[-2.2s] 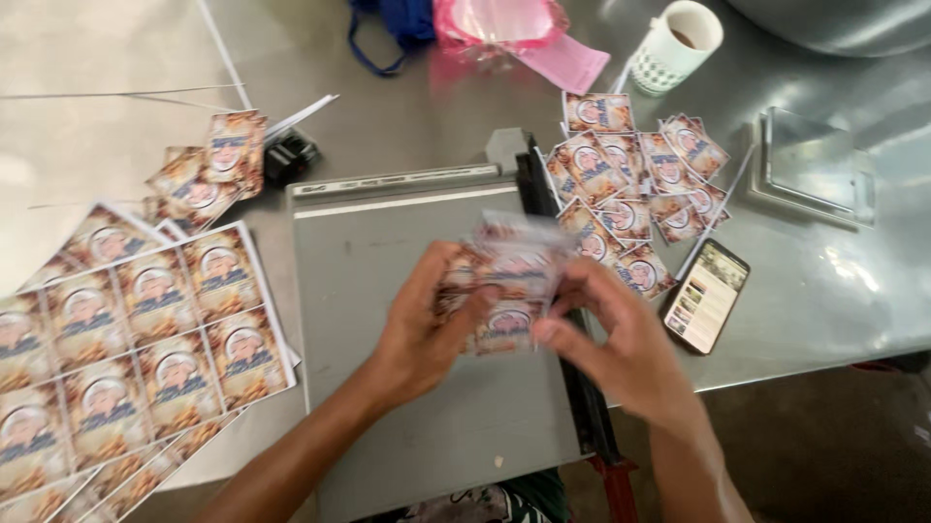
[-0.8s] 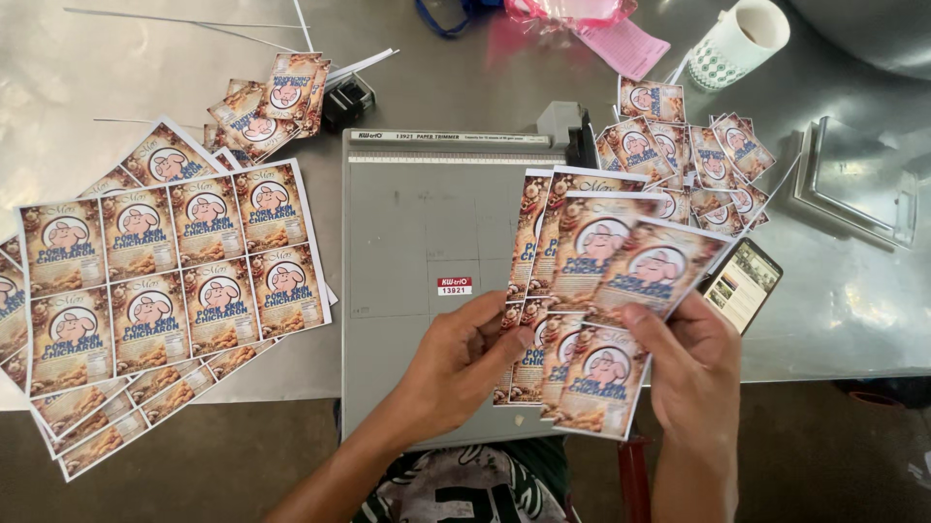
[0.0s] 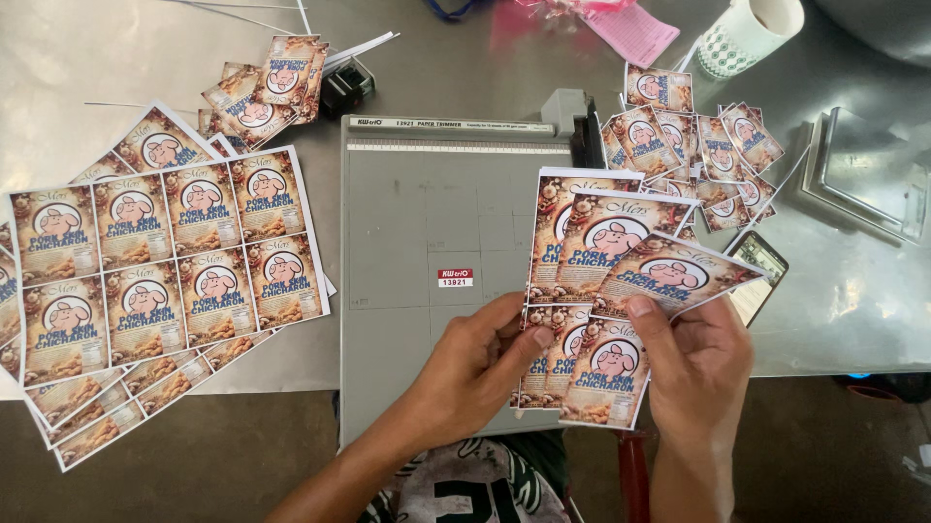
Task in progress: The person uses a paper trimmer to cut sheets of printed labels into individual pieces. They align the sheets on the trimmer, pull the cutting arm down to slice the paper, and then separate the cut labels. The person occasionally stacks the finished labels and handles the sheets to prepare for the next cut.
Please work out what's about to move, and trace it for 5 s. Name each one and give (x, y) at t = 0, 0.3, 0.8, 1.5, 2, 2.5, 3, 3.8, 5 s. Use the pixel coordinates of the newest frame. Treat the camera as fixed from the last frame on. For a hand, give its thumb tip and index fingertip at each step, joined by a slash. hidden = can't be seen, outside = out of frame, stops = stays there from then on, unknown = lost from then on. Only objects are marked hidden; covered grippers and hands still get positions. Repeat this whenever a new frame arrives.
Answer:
stack of printed label strips: (611, 302) (611, 303) (612, 308) (608, 307) (605, 310) (608, 312) (604, 316) (601, 317) (597, 321)
left hand: (545, 333)/(558, 314) (541, 328)/(552, 327) (545, 328)/(550, 332) (546, 325)/(556, 332) (540, 323)/(556, 332) (550, 333)/(569, 331) (549, 336)/(568, 332) (547, 332)/(569, 330) (547, 337)/(571, 339)
right hand: (639, 301)/(650, 274) (640, 304)/(648, 281) (639, 307)/(651, 284) (636, 307)/(647, 283) (634, 312)/(646, 289) (633, 316)/(644, 297) (627, 319)/(635, 302) (619, 322)/(629, 300) (612, 322)/(640, 309)

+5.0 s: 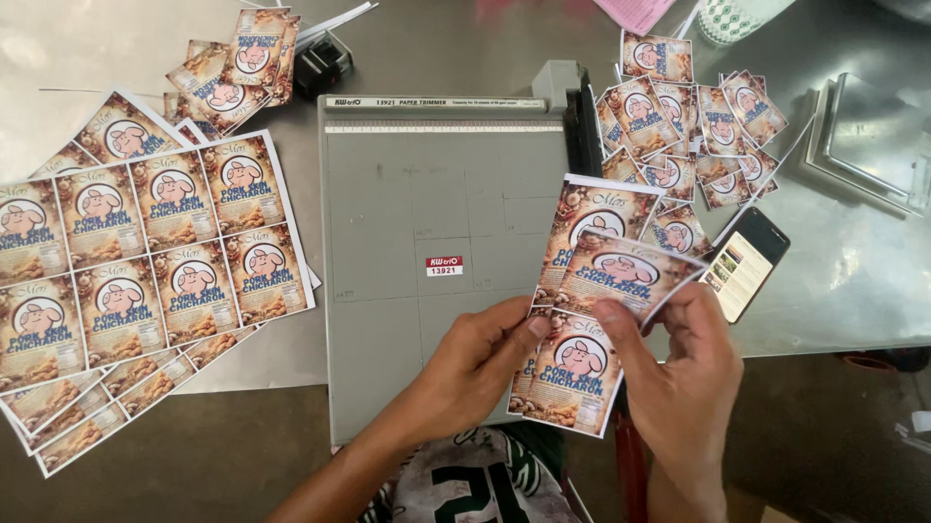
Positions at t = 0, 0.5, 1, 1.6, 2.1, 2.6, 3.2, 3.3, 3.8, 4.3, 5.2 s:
stack of printed label strips: (594, 305) (594, 307) (593, 307) (592, 308) (590, 307) (588, 305) (610, 291) (613, 290) (615, 292) (587, 309) (581, 307)
left hand: (542, 323)/(567, 324) (555, 335)/(574, 331) (554, 334)/(574, 334) (556, 331)/(576, 332) (553, 327)/(566, 338) (553, 329)/(569, 337) (559, 346)/(563, 314) (561, 347)/(564, 316) (560, 350)/(569, 323) (550, 323)/(560, 326) (545, 319)/(559, 327)
right hand: (610, 306)/(639, 292) (596, 310)/(622, 293) (594, 309)/(616, 289) (590, 310)/(616, 294) (594, 298)/(624, 295) (602, 295)/(621, 296) (571, 301)/(699, 230) (577, 295)/(703, 229) (592, 289)/(674, 242) (607, 304)/(655, 244) (604, 298)/(629, 260)

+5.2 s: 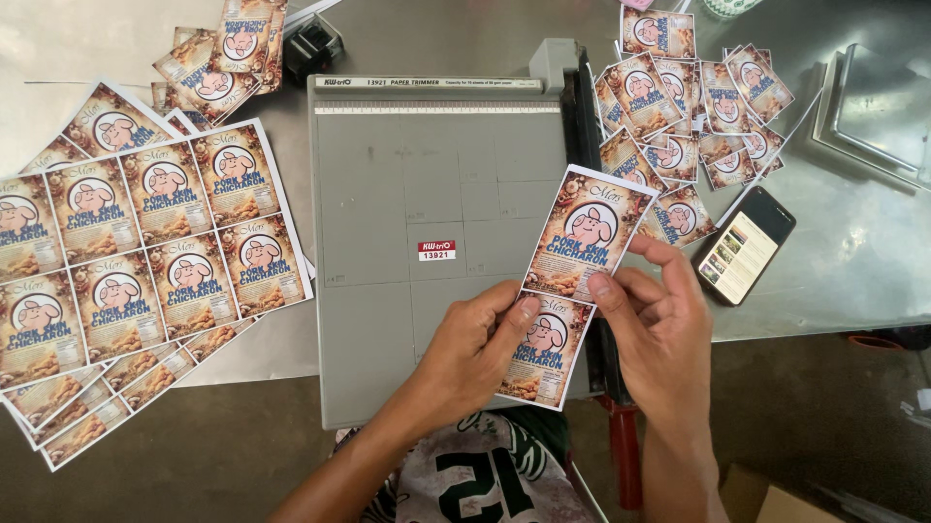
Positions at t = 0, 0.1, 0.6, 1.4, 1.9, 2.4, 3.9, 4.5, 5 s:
stack of printed label strips: (573, 288) (572, 288) (575, 288) (580, 284) (580, 284) (579, 280) (552, 351) (551, 287) (548, 272)
left hand: (535, 302)/(551, 309) (536, 304)/(551, 310) (537, 311)/(549, 310) (521, 307)/(548, 295) (524, 308)/(546, 302) (516, 288)/(529, 264) (546, 344)/(513, 287) (513, 312)/(513, 288) (542, 321)/(492, 247)
right hand: (597, 277)/(622, 238) (596, 279)/(630, 231) (592, 285)/(595, 275) (604, 291)/(616, 275) (601, 288)/(618, 269) (569, 285)/(601, 256) (524, 352)/(534, 298) (564, 298)/(557, 264) (576, 247)/(566, 240)

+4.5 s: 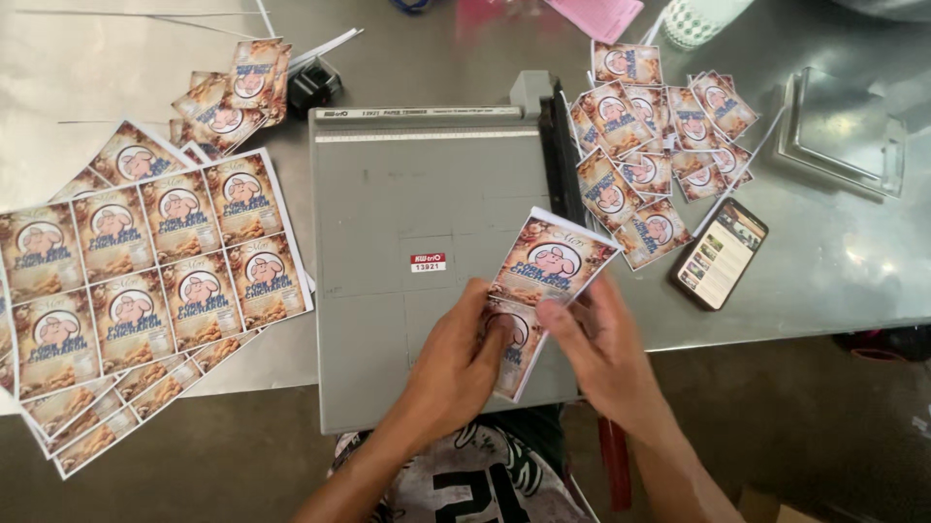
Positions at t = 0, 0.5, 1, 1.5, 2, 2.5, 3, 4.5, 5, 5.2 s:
stack of printed label strips: (535, 299) (532, 285) (540, 276) (548, 286) (543, 305) (480, 281) (545, 301) (554, 326) (565, 316) (558, 305)
left hand: (502, 323)/(501, 302) (528, 330)/(481, 264) (541, 334)/(489, 261) (517, 318)/(500, 272) (488, 316)/(491, 298) (394, 269)/(381, 249) (541, 310)/(528, 280) (526, 329)/(519, 311) (530, 321)/(525, 309) (522, 308)/(520, 289)
right hand: (546, 308)/(540, 278) (556, 263)/(548, 257) (554, 266)/(549, 254) (566, 273)/(560, 258) (572, 315)/(578, 284) (580, 277)/(580, 252) (530, 310)/(521, 276) (527, 323)/(525, 309) (528, 324)/(524, 301) (523, 321)/(519, 293)

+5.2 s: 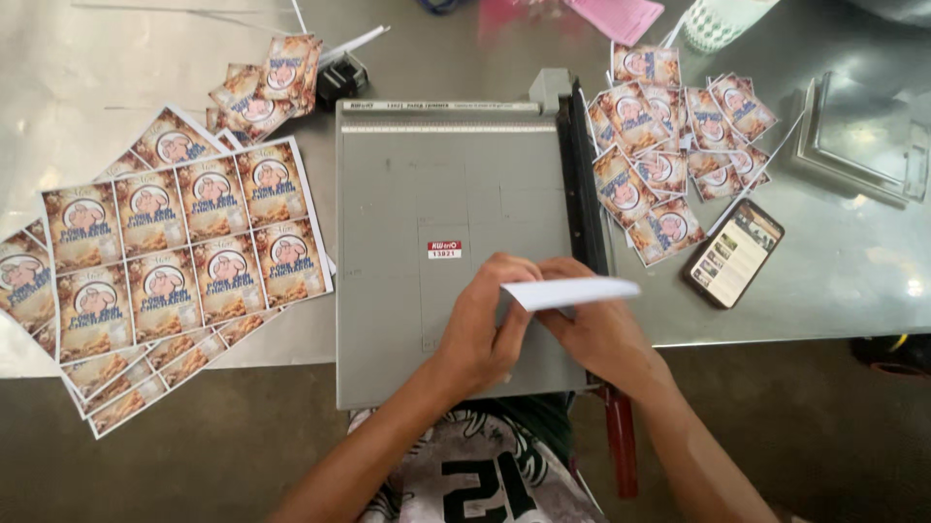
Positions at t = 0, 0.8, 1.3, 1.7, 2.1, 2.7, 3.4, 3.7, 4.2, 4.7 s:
stack of printed label strips: (567, 293) (493, 255) (482, 180) (482, 179) (485, 176) (494, 175) (497, 176) (493, 173) (521, 203) (566, 190)
trimmer cutting arm with red handle: (596, 276) (596, 276) (588, 283) (594, 285) (617, 288) (613, 281) (601, 282) (630, 286) stops
left hand: (531, 295)/(530, 275) (540, 253)/(561, 225) (524, 171)/(535, 165) (529, 182)/(535, 164) (531, 178)/(537, 161) (540, 173)/(545, 157) (543, 174)/(545, 161) (541, 175)/(546, 159) (554, 195)/(566, 168) (544, 181)/(554, 162)
right hand: (533, 310)/(530, 282) (571, 265)/(571, 258) (595, 364)/(619, 337) (627, 419)/(627, 390) (678, 430)/(668, 385) (666, 417)/(655, 373) (644, 415)/(632, 373) (711, 337)/(696, 314) (598, 207)/(595, 204) (636, 181)/(631, 190)

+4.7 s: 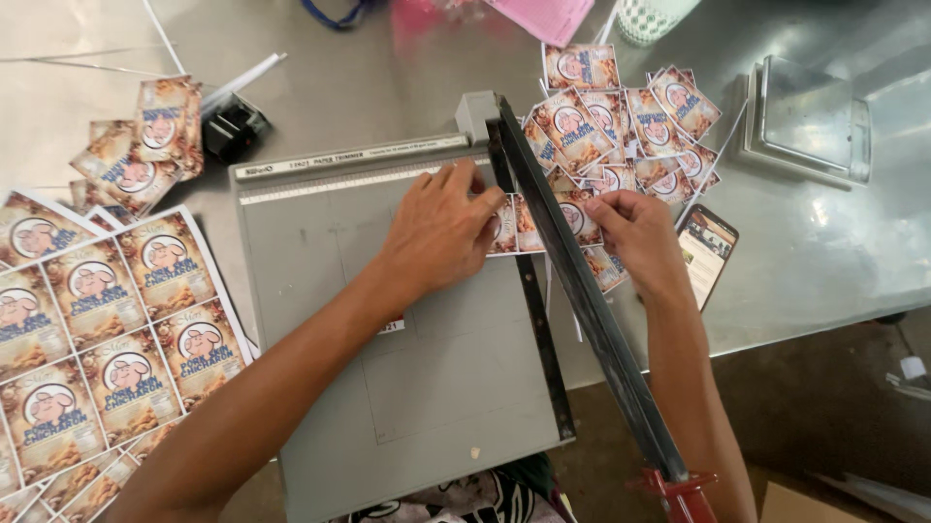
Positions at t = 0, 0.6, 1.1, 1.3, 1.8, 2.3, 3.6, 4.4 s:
stack of printed label strips: (515, 224) (517, 211) (516, 214) (520, 214) (520, 217) (506, 221) (574, 285) (594, 195)
trimmer cutting arm with red handle: (599, 330) (599, 330) (599, 330) (599, 330) (575, 330) (563, 326) (606, 329) (606, 329)
left hand: (488, 223)/(496, 200) (489, 220)/(494, 200) (488, 222)/(492, 204) (491, 220)/(494, 201) (493, 224)/(497, 207) (494, 223)/(496, 209) (472, 339)/(474, 298) (435, 314)/(435, 307)
right hand: (590, 202)/(585, 211) (589, 186)/(587, 195) (637, 205)/(623, 211) (693, 436)/(655, 370) (654, 493)/(639, 468) (626, 487)/(613, 462) (629, 292)/(618, 278) (755, 261)/(753, 245)

